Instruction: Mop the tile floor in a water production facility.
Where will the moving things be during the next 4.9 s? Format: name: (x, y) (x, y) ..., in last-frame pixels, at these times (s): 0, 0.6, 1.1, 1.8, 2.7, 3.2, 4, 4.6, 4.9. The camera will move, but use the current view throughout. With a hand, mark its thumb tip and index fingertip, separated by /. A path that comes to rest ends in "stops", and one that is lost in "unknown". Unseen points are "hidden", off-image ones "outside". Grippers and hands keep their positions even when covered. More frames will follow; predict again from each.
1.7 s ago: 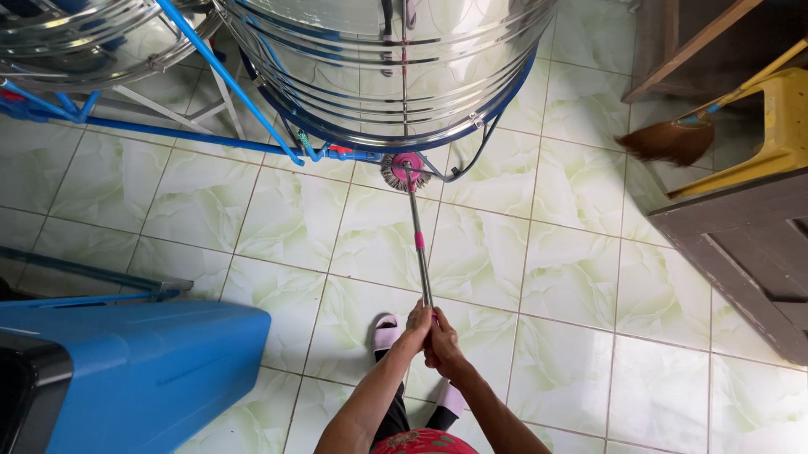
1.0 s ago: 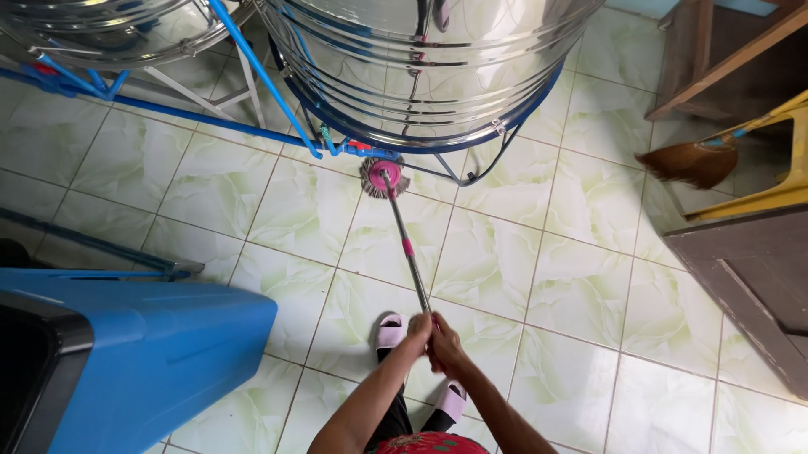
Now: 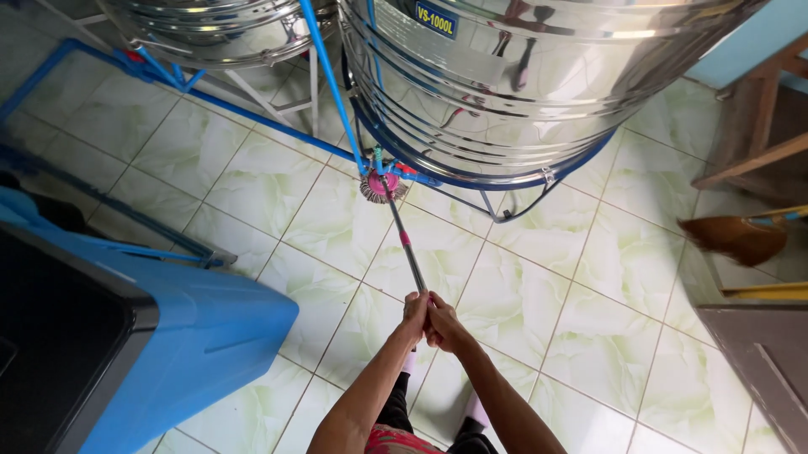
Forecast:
pink spin mop with metal handle: (403, 232) (388, 277) (318, 218) (288, 172) (305, 194) (416, 241) (465, 326) (537, 346) (584, 294)
left hand: (424, 290)/(427, 295) (449, 324)/(457, 327) (368, 264)/(377, 263) (334, 221)/(342, 226) (347, 244)/(361, 251) (446, 316)/(438, 308) (469, 412)/(463, 394) (521, 419)/(521, 414) (567, 355)/(565, 354)
right hand: (428, 297)/(421, 292) (460, 335)/(452, 332) (369, 269)/(366, 264) (334, 223)/(332, 221) (351, 248)/(350, 246) (449, 324)/(453, 317) (468, 427)/(470, 412) (521, 433)/(519, 417) (566, 362)/(562, 349)

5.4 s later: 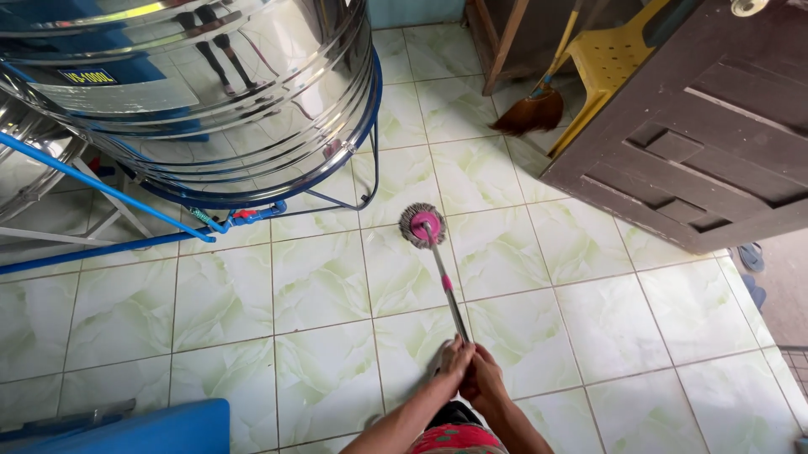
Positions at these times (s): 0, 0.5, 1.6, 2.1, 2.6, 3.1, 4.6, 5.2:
pink spin mop with metal handle: (443, 275) (436, 305) (403, 141) (392, 127) (399, 138) (419, 184) (397, 127) (352, 94)
left hand: (471, 342)/(460, 333) (460, 379)/(451, 370) (427, 187)/(427, 188) (412, 164)/(412, 165) (423, 179)/(419, 180) (462, 228)/(451, 229) (451, 159)/(459, 158) (389, 122)/(401, 126)
right hand: (471, 349)/(467, 341) (467, 391)/(464, 374) (432, 184)/(421, 179) (418, 160)/(408, 161) (431, 177)/(421, 176) (472, 227)/(463, 225) (460, 142)/(451, 147) (398, 111)/(395, 112)

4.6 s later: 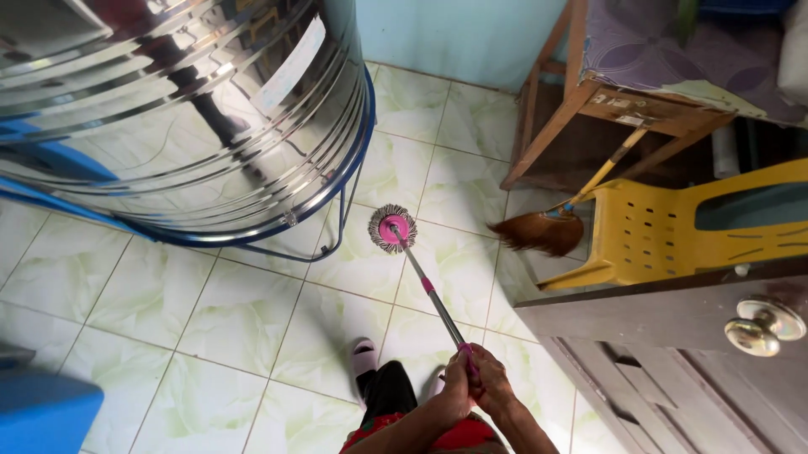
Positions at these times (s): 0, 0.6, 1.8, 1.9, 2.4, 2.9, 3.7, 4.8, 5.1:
pink spin mop with metal handle: (422, 276) (409, 200) (421, 208) (431, 229) (458, 208) (469, 253) (446, 260) (463, 363) (414, 434)
left hand: (461, 351)/(473, 352) (432, 249)/(443, 260) (432, 273)/(429, 271) (434, 304)/(430, 300) (459, 271)/(462, 265) (450, 324)/(450, 316) (436, 332)/(438, 322) (455, 422)/(458, 428) outside
right hand: (474, 351)/(464, 345) (442, 250)/(442, 245) (438, 280)/(437, 277) (439, 312)/(441, 309) (465, 274)/(461, 266) (452, 335)/(456, 326) (440, 338)/(440, 326) outside/(458, 453) outside

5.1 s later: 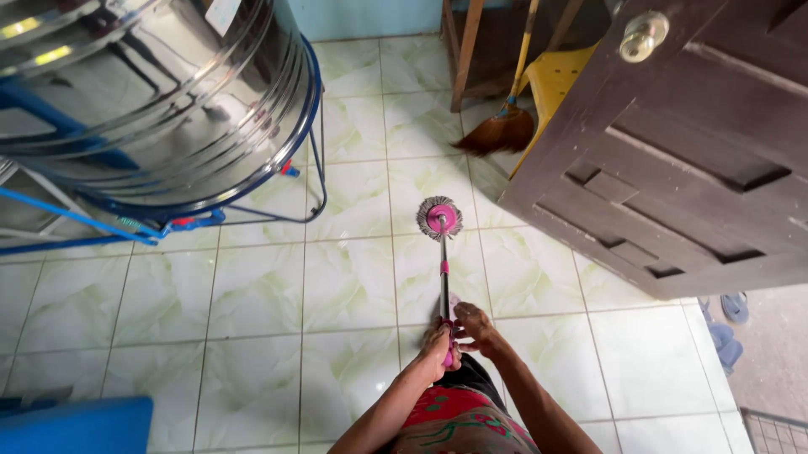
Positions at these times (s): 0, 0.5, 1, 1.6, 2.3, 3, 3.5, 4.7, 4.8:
pink spin mop with metal handle: (444, 261) (453, 313) (491, 218) (516, 209) (457, 239) (432, 202) (400, 173) (403, 192) (404, 207)
left hand: (448, 323)/(452, 324) (449, 387)/(451, 390) (498, 275)/(499, 278) (526, 264)/(515, 277) (499, 291)/(491, 287) (469, 248)/(484, 261) (434, 208)/(440, 213) (453, 227)/(465, 231) (457, 239)/(475, 241)
right hand: (455, 307)/(454, 308) (441, 373)/(436, 380) (487, 267)/(482, 272) (525, 274)/(522, 269) (497, 294)/(495, 284) (478, 244)/(472, 254) (437, 200)/(438, 201) (461, 222)/(454, 218) (465, 233)/(456, 233)

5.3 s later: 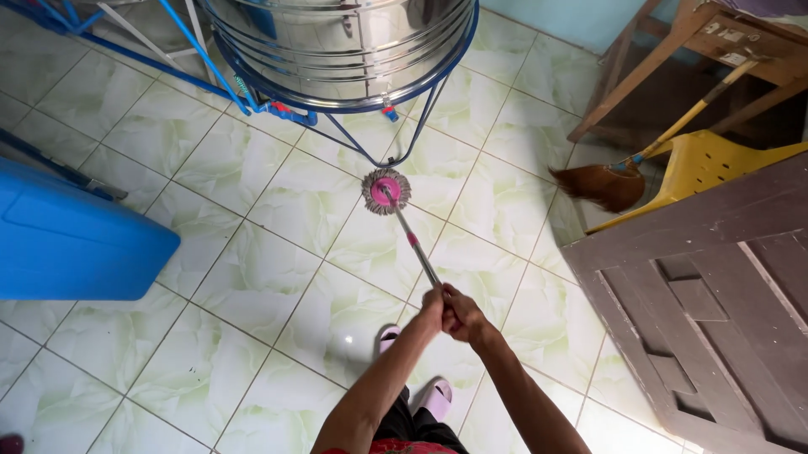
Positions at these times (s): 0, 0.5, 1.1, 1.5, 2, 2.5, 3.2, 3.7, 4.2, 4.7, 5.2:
pink spin mop with metal handle: (409, 232) (393, 246) (362, 223) (347, 176) (360, 228) (337, 177) (335, 270) (232, 204) (247, 229) (235, 224) (305, 258)
left hand: (437, 281)/(444, 297) (427, 302)/(438, 319) (397, 280)/(405, 295) (374, 231)/(382, 242) (416, 279)/(430, 283) (373, 220)/(386, 228) (410, 309)/(424, 309) (296, 239)/(311, 240) (316, 270)/(311, 273) (292, 266)/(289, 265) (346, 317)/(354, 324)
right hand: (443, 294)/(438, 284) (442, 312)/(432, 303) (407, 282)/(399, 273) (375, 229)/(368, 224) (423, 279)/(417, 276) (375, 219)/(370, 214) (414, 310)/(406, 304) (289, 232)/(282, 230) (308, 266)/(308, 262) (290, 264)/(285, 260) (351, 327)/(353, 320)

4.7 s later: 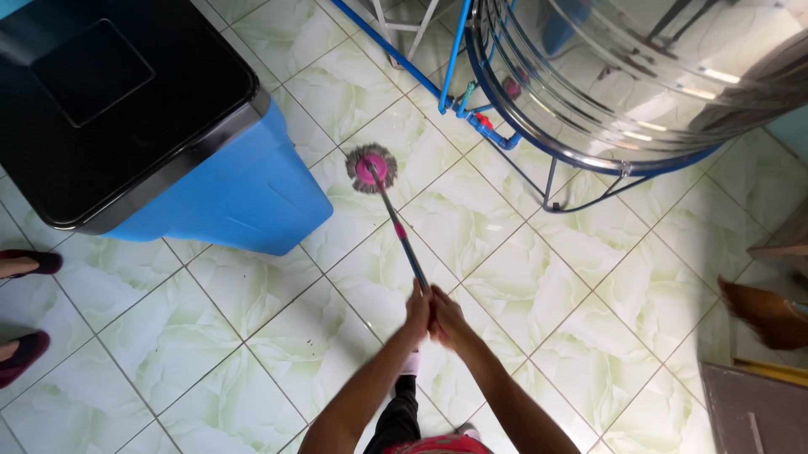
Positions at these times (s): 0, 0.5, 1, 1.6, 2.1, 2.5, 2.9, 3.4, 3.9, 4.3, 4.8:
pink spin mop with metal handle: (396, 222) (450, 292) (531, 379) (577, 402) (578, 420) (639, 414) (651, 440) outside (693, 451) outside outside
left hand: (427, 286)/(420, 279) (463, 371)/(463, 377) outside/(491, 428) (519, 444)/(515, 420) (503, 448)/(506, 438) (567, 433)/(567, 427) outside/(576, 452) outside outside/(612, 448) outside/(641, 444) outside
right hand: (436, 294)/(430, 283) (475, 396)/(473, 382) outside outside/(527, 449) outside (575, 443)/(582, 436) outside outside outside outside outside

